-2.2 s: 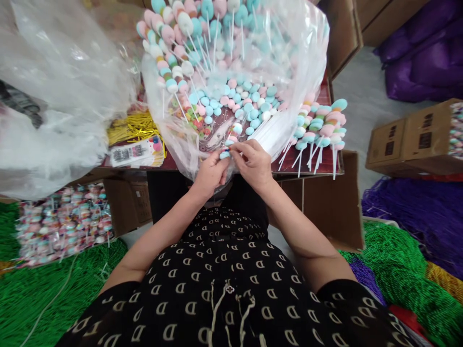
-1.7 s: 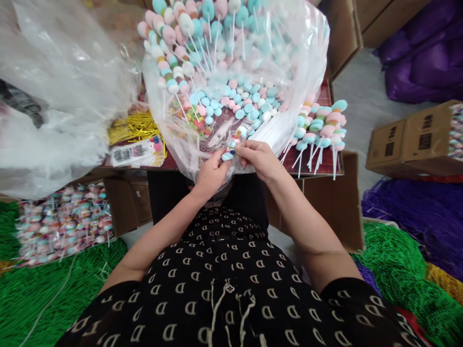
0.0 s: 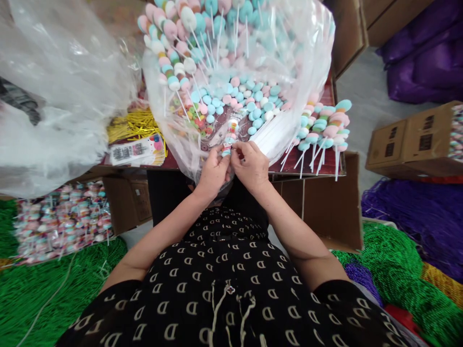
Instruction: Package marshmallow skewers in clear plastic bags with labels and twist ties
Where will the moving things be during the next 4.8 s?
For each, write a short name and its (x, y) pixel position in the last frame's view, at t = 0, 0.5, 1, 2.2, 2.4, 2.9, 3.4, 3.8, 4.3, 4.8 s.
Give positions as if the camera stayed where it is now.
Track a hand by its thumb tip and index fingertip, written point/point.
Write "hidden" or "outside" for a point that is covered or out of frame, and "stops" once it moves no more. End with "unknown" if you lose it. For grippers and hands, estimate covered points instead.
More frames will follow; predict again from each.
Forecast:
pastel marshmallow skewer: (229, 139) (229, 138) (225, 120) (209, 138) (214, 138) (220, 134) (219, 135) (219, 135) (220, 137) (217, 139)
clear printed candy bag: (231, 132) (231, 131) (227, 108) (202, 130) (209, 131) (214, 123) (212, 121) (213, 122) (212, 124) (209, 127)
left hand: (232, 152)/(229, 148) (231, 152)/(227, 146) (221, 133)/(220, 120) (205, 123)/(210, 126) (209, 129)/(215, 129) (217, 148)/(219, 143) (218, 147)/(221, 146) (218, 148)/(221, 149) (216, 148)/(218, 150) (213, 154)/(216, 157)
right hand: (235, 150)/(230, 148) (234, 148)/(231, 150) (233, 155)/(231, 149) (221, 159)/(213, 164) (224, 156)/(215, 158) (229, 158)/(222, 150) (225, 160)/(221, 152) stops

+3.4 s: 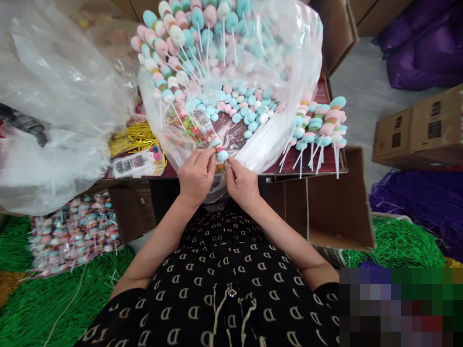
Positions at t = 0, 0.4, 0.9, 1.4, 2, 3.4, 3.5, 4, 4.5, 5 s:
pastel marshmallow skewer: (215, 142) (215, 142) (216, 144) (213, 146) (211, 145) (211, 136) (212, 141) (223, 148) stops
clear printed candy bag: (207, 129) (208, 130) (207, 132) (205, 135) (204, 136) (210, 123) (213, 132) (224, 144) stops
left hand: (214, 155)/(218, 152) (215, 155)/(218, 156) (213, 155)/(215, 157) (210, 161)/(214, 163) (210, 161)/(212, 165) (215, 153)/(210, 136) (216, 153)/(212, 140) (221, 161)/(222, 148) (222, 163)/(219, 146) (220, 163)/(217, 147)
right hand: (223, 166)/(219, 158) (223, 166)/(220, 157) (222, 167)/(220, 156) (222, 164)/(219, 157) (223, 163)/(220, 154) (220, 166)/(216, 160) (225, 163)/(219, 157) (224, 161)/(219, 159) (226, 159)/(222, 161) (226, 167)/(225, 167)

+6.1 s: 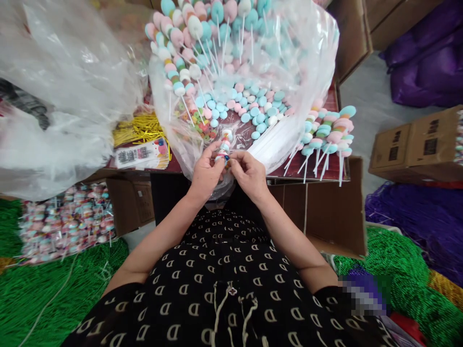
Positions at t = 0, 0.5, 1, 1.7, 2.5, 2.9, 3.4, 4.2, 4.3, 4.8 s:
pastel marshmallow skewer: (225, 147) (229, 148) (232, 154) (230, 150) (227, 146) (227, 146) (229, 144) (229, 143) (229, 142) (230, 146)
clear printed candy bag: (226, 141) (231, 142) (235, 150) (230, 144) (229, 140) (228, 141) (231, 139) (230, 137) (231, 136) (231, 141)
left hand: (225, 158)/(223, 141) (226, 161)/(223, 143) (229, 157)/(231, 155) (229, 158)/(229, 146) (227, 158)/(223, 149) (227, 163)/(225, 151) (227, 163)/(227, 151) (226, 162)/(227, 149) (226, 162)/(228, 149) (228, 156)/(229, 145)

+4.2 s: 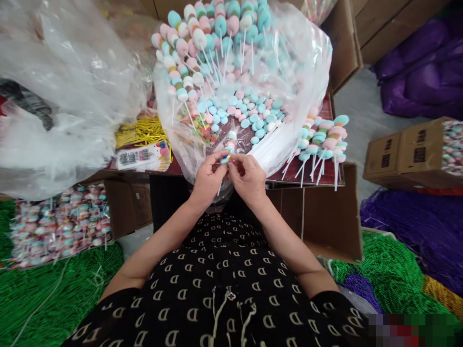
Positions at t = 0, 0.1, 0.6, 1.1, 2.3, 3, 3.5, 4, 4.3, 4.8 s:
pastel marshmallow skewer: (230, 147) (230, 146) (231, 150) (234, 157) (229, 153) (221, 151) (224, 152) (207, 150) (210, 139) (213, 133)
clear printed candy bag: (231, 141) (232, 140) (232, 144) (239, 151) (228, 149) (217, 147) (220, 148) (205, 149) (207, 133) (209, 127)
left hand: (227, 165)/(228, 152) (227, 165)/(229, 152) (229, 159)/(229, 149) (229, 162)/(229, 155) (232, 166)/(229, 168) (230, 165)/(227, 168) (222, 151)/(225, 147) (211, 138)/(214, 143) (226, 156)/(228, 162) (231, 161)/(219, 174)
right hand: (231, 163)/(228, 160) (231, 163)/(228, 160) (237, 161)/(234, 160) (235, 173)/(232, 175) (231, 164)/(235, 155) (227, 163)/(224, 156) (232, 161)/(231, 176) (224, 173)/(221, 174) (226, 169)/(225, 173) (227, 175)/(222, 179)

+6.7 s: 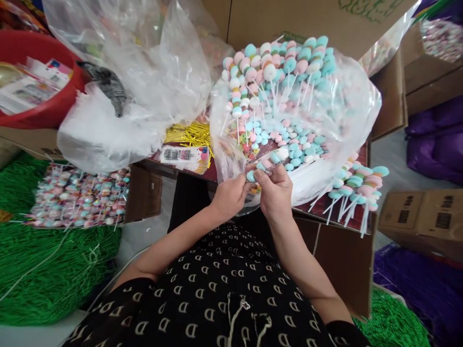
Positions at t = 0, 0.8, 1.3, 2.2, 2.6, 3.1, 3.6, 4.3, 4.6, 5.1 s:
pastel marshmallow skewer: (266, 164) (179, 136) (188, 136) (233, 141) (233, 142) (235, 143) (240, 149) (220, 146) (222, 148) (237, 165)
clear printed candy bag: (268, 162) (178, 132) (187, 131) (234, 137) (234, 137) (237, 138) (242, 146) (221, 143) (224, 145) (241, 161)
gold twist tie: hidden hidden (221, 140) (226, 163) (228, 163) (231, 165) (231, 168) (211, 166) (209, 167) (218, 176)
left hand: (258, 182)/(247, 187) (185, 141)/(191, 158) (197, 145)/(198, 159) (227, 163)/(226, 172) (230, 160)/(227, 173) (235, 161)/(232, 175) (235, 165)/(233, 175) (215, 163)/(209, 175) (213, 170)/(212, 179) (224, 182)/(217, 191)
right hand: (256, 167)/(257, 164) (210, 158)/(208, 159) (216, 141)/(217, 144) (231, 166)/(228, 168) (233, 167)/(228, 166) (236, 169)/(234, 171) (237, 169)/(238, 173) (214, 165)/(218, 171) (213, 166)/(218, 173) (223, 176)/(212, 165)

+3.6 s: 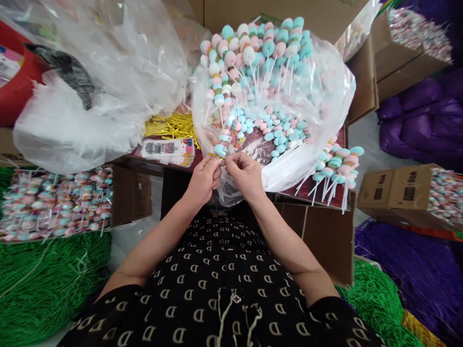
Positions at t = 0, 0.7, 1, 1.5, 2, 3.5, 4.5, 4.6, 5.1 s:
pastel marshmallow skewer: (224, 138) (203, 136) (206, 137) (221, 153) (227, 181) (214, 140) (226, 145) (226, 144) (224, 141)
clear printed candy bag: (226, 134) (204, 132) (207, 134) (225, 149) (233, 179) (216, 136) (229, 141) (229, 141) (226, 137)
gold twist tie: (217, 158) (196, 157) (194, 158) (204, 166) (206, 188) (210, 161) (214, 162) stops
left hand: (221, 155)/(219, 165) (200, 154)/(195, 167) (199, 161)/(197, 170) (210, 172)/(204, 181) (210, 195)/(202, 200) unknown
right hand: (223, 158)/(224, 163) (198, 155)/(203, 162) (197, 156)/(204, 164) (208, 166)/(197, 156) (201, 181)/(200, 183) (213, 160)/(214, 163) (214, 159)/(224, 165) (214, 157)/(224, 164) (219, 159)/(224, 164)

